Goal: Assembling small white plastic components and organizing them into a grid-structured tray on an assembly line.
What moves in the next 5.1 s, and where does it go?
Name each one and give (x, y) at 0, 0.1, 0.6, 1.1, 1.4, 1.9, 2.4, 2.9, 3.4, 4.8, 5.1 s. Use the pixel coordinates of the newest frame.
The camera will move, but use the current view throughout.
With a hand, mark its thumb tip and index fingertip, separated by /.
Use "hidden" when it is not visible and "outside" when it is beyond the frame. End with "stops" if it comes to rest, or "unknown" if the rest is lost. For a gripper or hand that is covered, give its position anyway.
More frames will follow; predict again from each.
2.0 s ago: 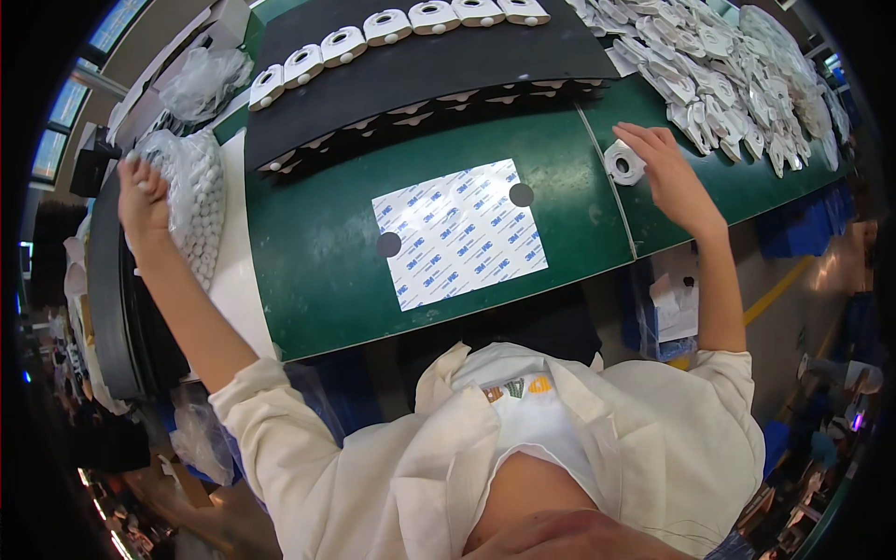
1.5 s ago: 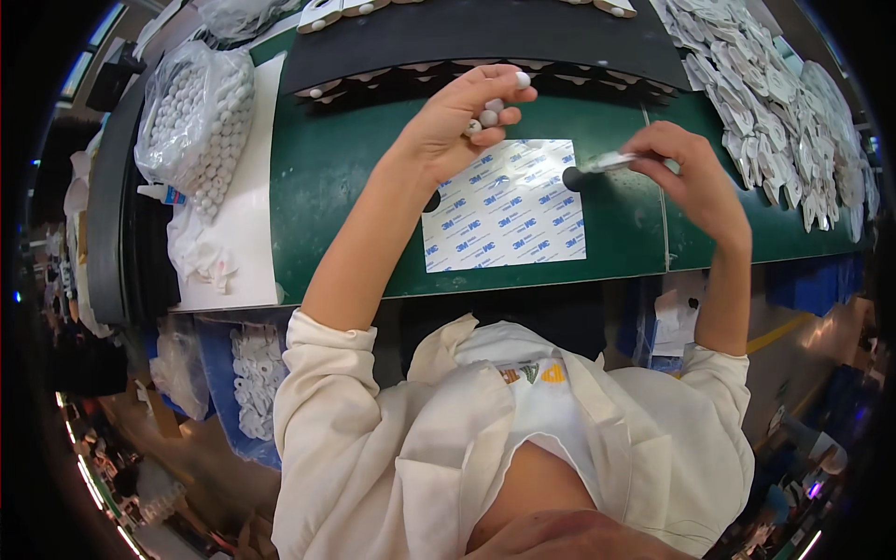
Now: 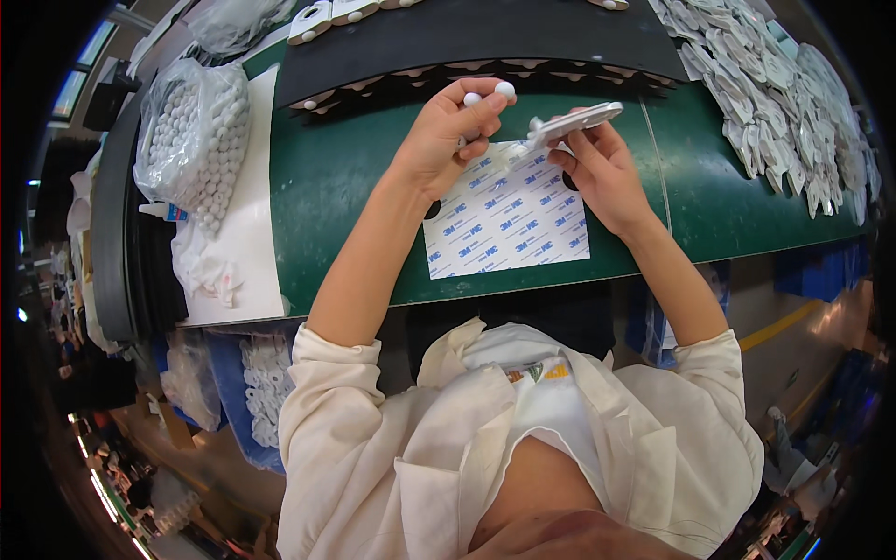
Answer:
white plastic housing with round hole: (577, 122) (586, 116) (590, 116) (594, 117) (587, 126) outside outside (646, 6) stops
white plastic housing with round hole: hidden hidden hidden hidden hidden hidden (679, 63) (690, 99) (648, 164) (503, 180) (538, 150)
handful of small white plastic balls: (486, 97) (493, 102) (505, 112) (499, 126) (505, 139) (470, 129) (453, 118) (457, 122) (465, 115) (469, 129) (475, 129)
left hand: (501, 98)/(506, 84) (507, 105)/(512, 88) (525, 117)/(521, 111) (535, 127)/(522, 135) (539, 160)/(518, 157) (478, 79)/(478, 128) (446, 74)/(477, 80) (463, 79)/(475, 87) (468, 71)/(491, 87) (497, 94)/(506, 84) (506, 101)/(515, 86)
right hand: (569, 137)/(556, 122) (585, 127)/(567, 111) unknown

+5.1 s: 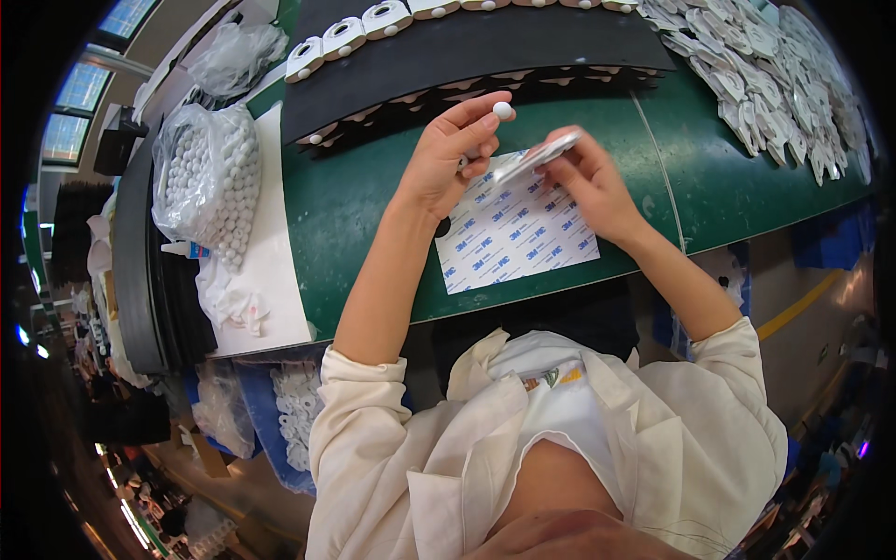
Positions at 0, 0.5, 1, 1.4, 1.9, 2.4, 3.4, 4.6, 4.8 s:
white plastic housing with round hole: (536, 158) (576, 120) (577, 118) (575, 121) (556, 91) (313, 103) stops
white plastic housing with round hole: hidden hidden hidden hidden hidden hidden (681, 115) (516, 173) (511, 182)
handful of small white plastic balls: (473, 146) (492, 134) (493, 140) (486, 143) (483, 142) (465, 152) (458, 146) (475, 132) (474, 133)
left hand: (498, 115)/(505, 99) (520, 129)/(516, 119) (526, 142)/(524, 127) (527, 145)/(528, 128) (524, 144)/(525, 121) (467, 104)/(479, 113) (467, 96)/(489, 100) (486, 108)/(490, 98) (485, 107)/(492, 98)
right hand: (551, 163)/(539, 147) (583, 131)/(565, 116) (584, 129)/(568, 113) (582, 131)/(564, 114) (567, 101)/(553, 78) (314, 87)/(323, 80) (683, 138)/(677, 118) (537, 181)/(532, 168) (534, 188)/(528, 173)

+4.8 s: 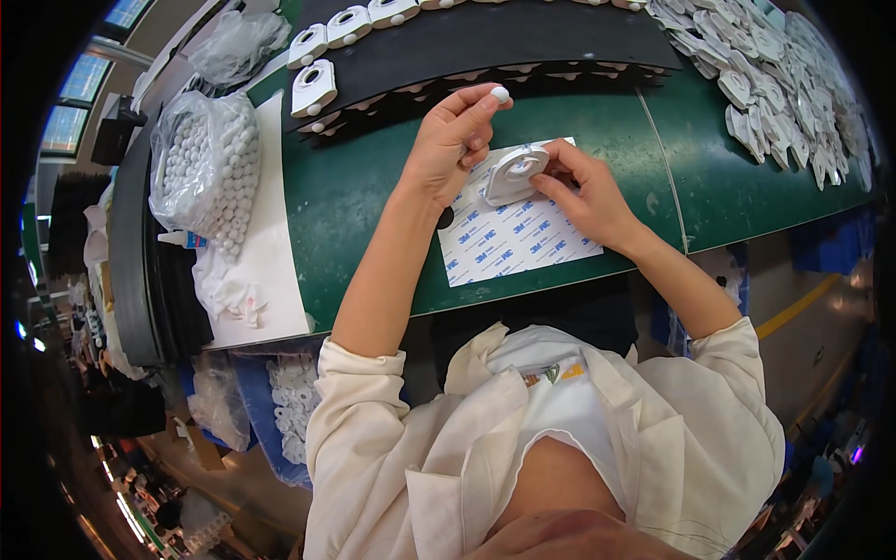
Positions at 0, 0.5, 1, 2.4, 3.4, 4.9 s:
white plastic housing with round hole: (515, 175) (516, 182) (583, 122) (586, 119) (367, 63) (351, 71)
handful of small white plastic balls: (480, 125) (480, 125) (511, 108) (534, 135) (465, 142) (486, 104)
left hand: (492, 99)/(499, 90) (492, 100)/(499, 89) (511, 112)/(518, 99) (530, 132)/(526, 135) (443, 85)/(482, 96) (487, 96)/(491, 93)
right hand: (539, 182)/(533, 166) (543, 181)/(536, 168) (580, 133)/(569, 113) (585, 131)/(571, 113) (378, 51)/(384, 34) (703, 152)/(714, 130)

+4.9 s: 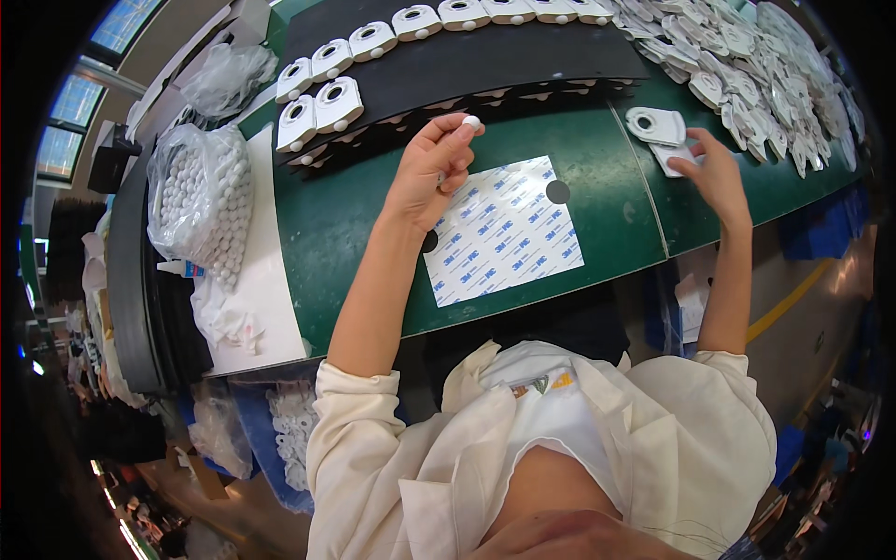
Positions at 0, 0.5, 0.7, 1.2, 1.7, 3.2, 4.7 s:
white plastic housing with round hole: (655, 126) (624, 101) (518, 174) (498, 195) (490, 207) (548, 148) (387, 81)
white plastic housing with round hole: (673, 158) (681, 163) (681, 163) (681, 163) (681, 163) (681, 163) (689, 170)
handful of small white plastic balls: (466, 129) (470, 122) (476, 121) (474, 119) (476, 119) (518, 182) (462, 126)
left hand: (466, 122)/(471, 118) (468, 121)/(476, 117) (472, 121)/(478, 111) (468, 118)/(477, 112) (471, 121)/(478, 109) (526, 201)/(502, 180) (448, 111)/(473, 123)
right hand: (682, 158)/(691, 135) (653, 121)/(648, 105) (542, 182)/(533, 165) (522, 199)/(518, 188) (522, 204)/(514, 189) (556, 161)/(538, 138) (705, 180)/(685, 141)

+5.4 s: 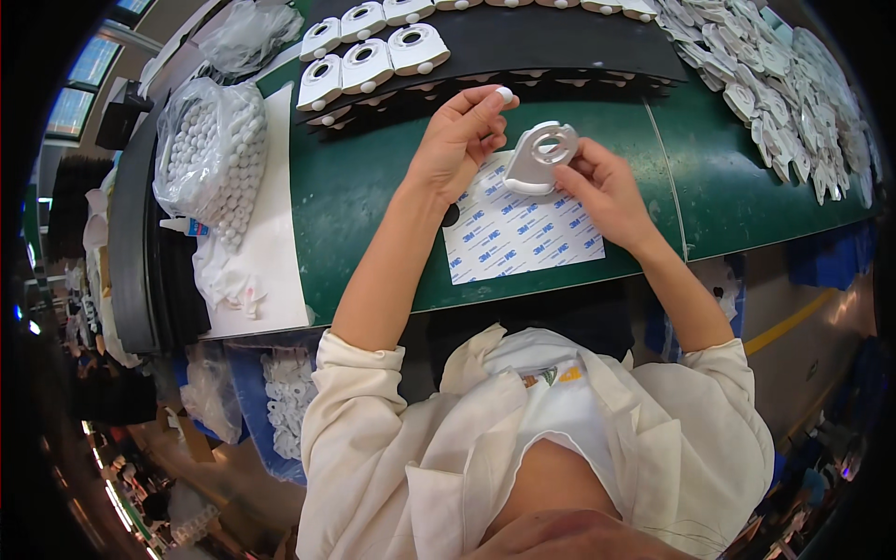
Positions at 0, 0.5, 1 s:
white plastic housing with round hole: (539, 158) (528, 171) (513, 191)
right hand: (560, 172)/(552, 157) (546, 183)/(542, 168) (541, 189)/(534, 173)

